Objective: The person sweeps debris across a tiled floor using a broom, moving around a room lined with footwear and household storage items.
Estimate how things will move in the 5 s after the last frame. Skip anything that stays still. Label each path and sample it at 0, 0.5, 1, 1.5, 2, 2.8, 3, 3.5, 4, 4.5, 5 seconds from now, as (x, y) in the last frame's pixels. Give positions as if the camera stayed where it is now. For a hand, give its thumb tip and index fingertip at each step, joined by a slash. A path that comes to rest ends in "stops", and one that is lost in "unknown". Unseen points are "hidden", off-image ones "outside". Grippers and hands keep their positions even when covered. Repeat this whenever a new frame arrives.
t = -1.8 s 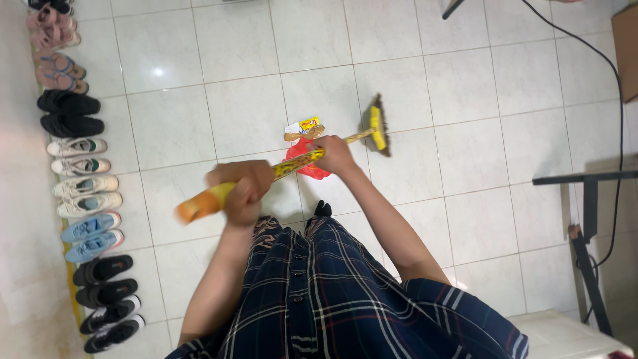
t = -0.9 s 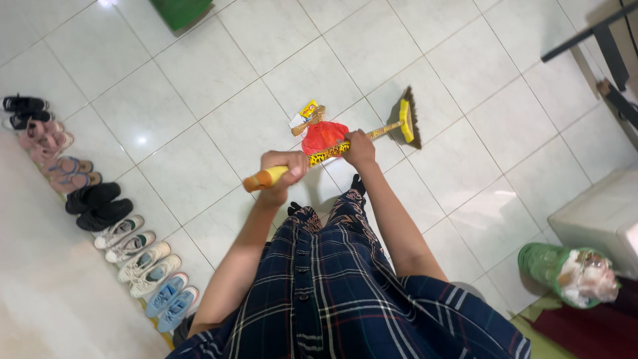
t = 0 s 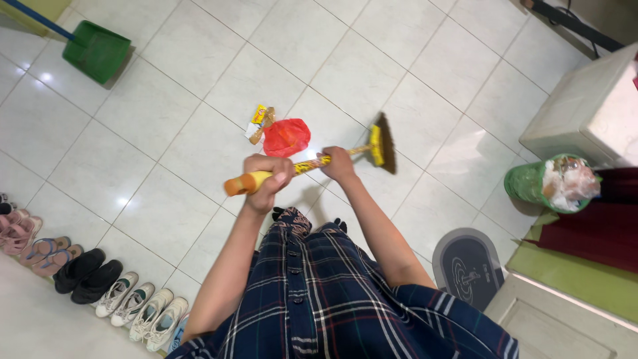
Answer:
yellow broom with leopard-print handle: (319, 162) (365, 187) (375, 206) (371, 173) (309, 135) (335, 95) (344, 85) (319, 115) (278, 127) (224, 177) (263, 188)
left hand: (283, 175)/(270, 186) (338, 228)/(324, 234) (388, 259)/(363, 261) (352, 192)/(338, 200) (292, 155)/(275, 173) (354, 80)/(335, 107) (327, 86)/(323, 109) (323, 125)/(314, 140) (245, 161)/(252, 171) (171, 244)/(186, 251) (213, 225)/(215, 234)
right hand: (316, 155)/(323, 160) (351, 172)/(359, 178) (351, 186)/(361, 192) (358, 163)/(368, 168) (298, 131)/(309, 137) (315, 111)/(326, 113) (324, 97)/(335, 102) (305, 127)/(316, 126) (286, 127)/(283, 121) (234, 167)/(243, 167) (274, 172)/(283, 174)

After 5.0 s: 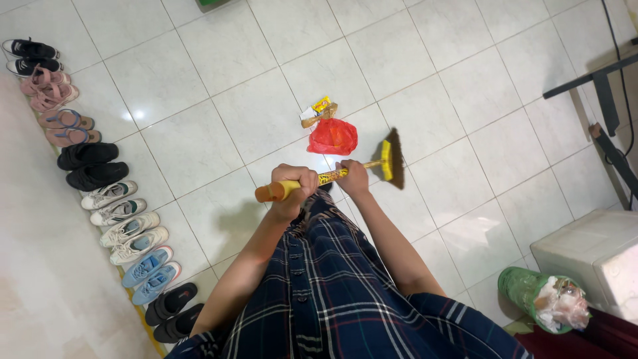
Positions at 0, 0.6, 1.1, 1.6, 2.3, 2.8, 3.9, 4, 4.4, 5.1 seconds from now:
yellow broom with leopard-print handle: (336, 175) (302, 143) (301, 118) (274, 82) (210, 78) (254, 152) (267, 259) (262, 259) (255, 280) (290, 316)
left hand: (310, 186)/(300, 195) (240, 167)/(240, 171) (259, 94)/(250, 108) (191, 30)/(191, 50) (95, 38)/(96, 43) (201, 99)/(194, 100) (239, 247)/(224, 236) (227, 258)/(211, 246) (190, 289)/(177, 269) (265, 356)/(250, 331)
right hand: (336, 164)/(342, 170) (306, 130)/(312, 139) (303, 129)/(306, 127) (282, 89)/(284, 97) (242, 81)/(243, 98) (275, 159)/(274, 170) (282, 248)/(279, 258) (279, 244)/(275, 254) (273, 246)/(272, 263) (308, 279)/(300, 289)

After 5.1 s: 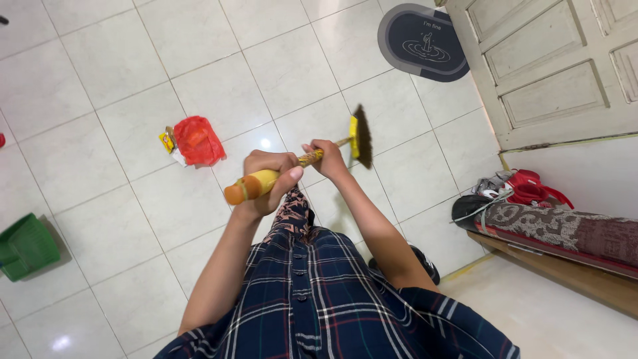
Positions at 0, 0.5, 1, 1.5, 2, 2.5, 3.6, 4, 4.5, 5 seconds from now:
yellow broom with leopard-print handle: (312, 157) (338, 109) (334, 88) (426, 105) (470, 86) (465, 118) (467, 135) (509, 143) (556, 145) (561, 158)
left hand: (299, 168)/(280, 185) (310, 89)/(294, 109) (325, 53)/(301, 78) (424, 82)/(406, 99) (526, 58)/(490, 82) (494, 106)/(471, 118) (521, 132)/(488, 145) (539, 141)/(517, 154) (625, 145)/(597, 162) (619, 163)/(600, 175)
right hand: (302, 145)/(313, 154) (334, 116)/(345, 121) (319, 94)/(332, 110) (407, 108)/(416, 117) (424, 91)/(435, 108) (436, 119)/(446, 128) (426, 128)/(433, 143) (476, 137)/(484, 146) (501, 139)/(508, 151) (511, 151)/(521, 160)

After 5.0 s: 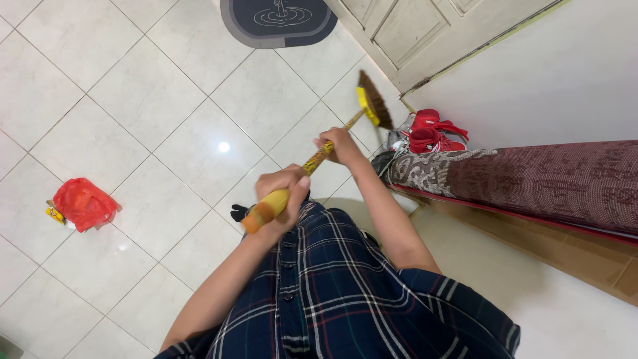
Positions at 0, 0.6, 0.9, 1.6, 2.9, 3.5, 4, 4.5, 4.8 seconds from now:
yellow broom with leopard-print handle: (324, 152) (317, 157) (324, 146) (311, 148) (226, 156) (209, 175) (226, 184) (110, 251) (200, 230)
left hand: (305, 175)/(292, 196) (297, 190)/(280, 212) (295, 185)/(279, 203) (284, 178)/(275, 198) (158, 208)/(162, 233) (157, 227)/(152, 251) (168, 231)/(157, 250) outside (117, 290)/(106, 301)
right hand: (315, 141)/(330, 146) (309, 148)/(324, 154) (320, 139)/(335, 145) (306, 141)/(321, 145) (232, 147)/(253, 149) (218, 170)/(235, 167) (242, 168)/(254, 171) (140, 214)/(164, 222) (227, 201)/(237, 208)

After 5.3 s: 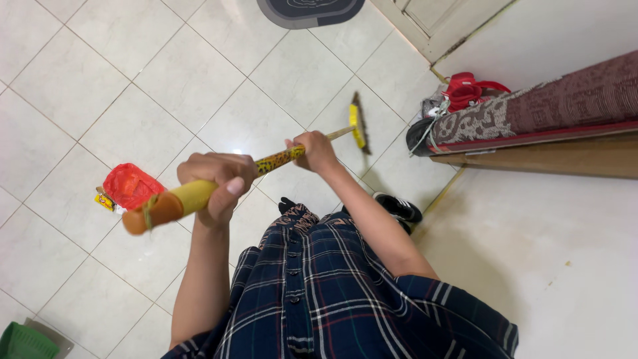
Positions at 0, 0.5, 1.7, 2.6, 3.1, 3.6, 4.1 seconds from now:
yellow broom with leopard-print handle: (294, 154) (343, 168) (466, 197) (409, 207) (346, 216) (263, 235) (245, 221)
left hand: (240, 181)/(219, 200) (330, 185)/(304, 199) (489, 221)/(460, 212) (431, 250)/(397, 247) (329, 256)/(306, 258) (183, 327)/(174, 324) (166, 289)/(169, 289)
right hand: (286, 141)/(302, 156) (326, 162)/(337, 171) (439, 179)/(442, 191) (379, 187)/(386, 197) (338, 199)/(344, 206) (264, 206)/(278, 215) (253, 202)/(265, 206)

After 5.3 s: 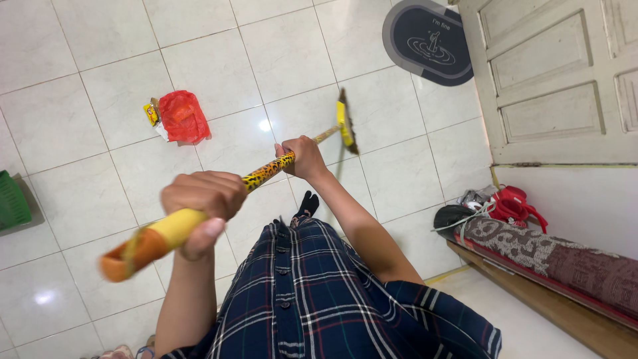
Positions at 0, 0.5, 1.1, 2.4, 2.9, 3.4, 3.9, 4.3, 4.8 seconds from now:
yellow broom with leopard-print handle: (283, 162) (318, 158) (227, 150) (172, 164) (53, 138) (195, 117) (182, 49) (213, 54) (204, 14)
left hand: (221, 222)/(207, 228) (289, 186)/(272, 194) (123, 186)/(133, 202) (72, 188)/(71, 196) outside (115, 127)/(108, 138) (67, 40)/(72, 68) (148, 42)/(141, 61) outside/(123, 17)
right hand: (277, 147)/(292, 159) (319, 149)/(328, 154) (246, 134)/(256, 145) (205, 154)/(217, 162) (107, 122)/(131, 134) (225, 113)/(232, 119) (208, 55)/(221, 65) (230, 65)/(240, 69) (232, 31)/(243, 34)

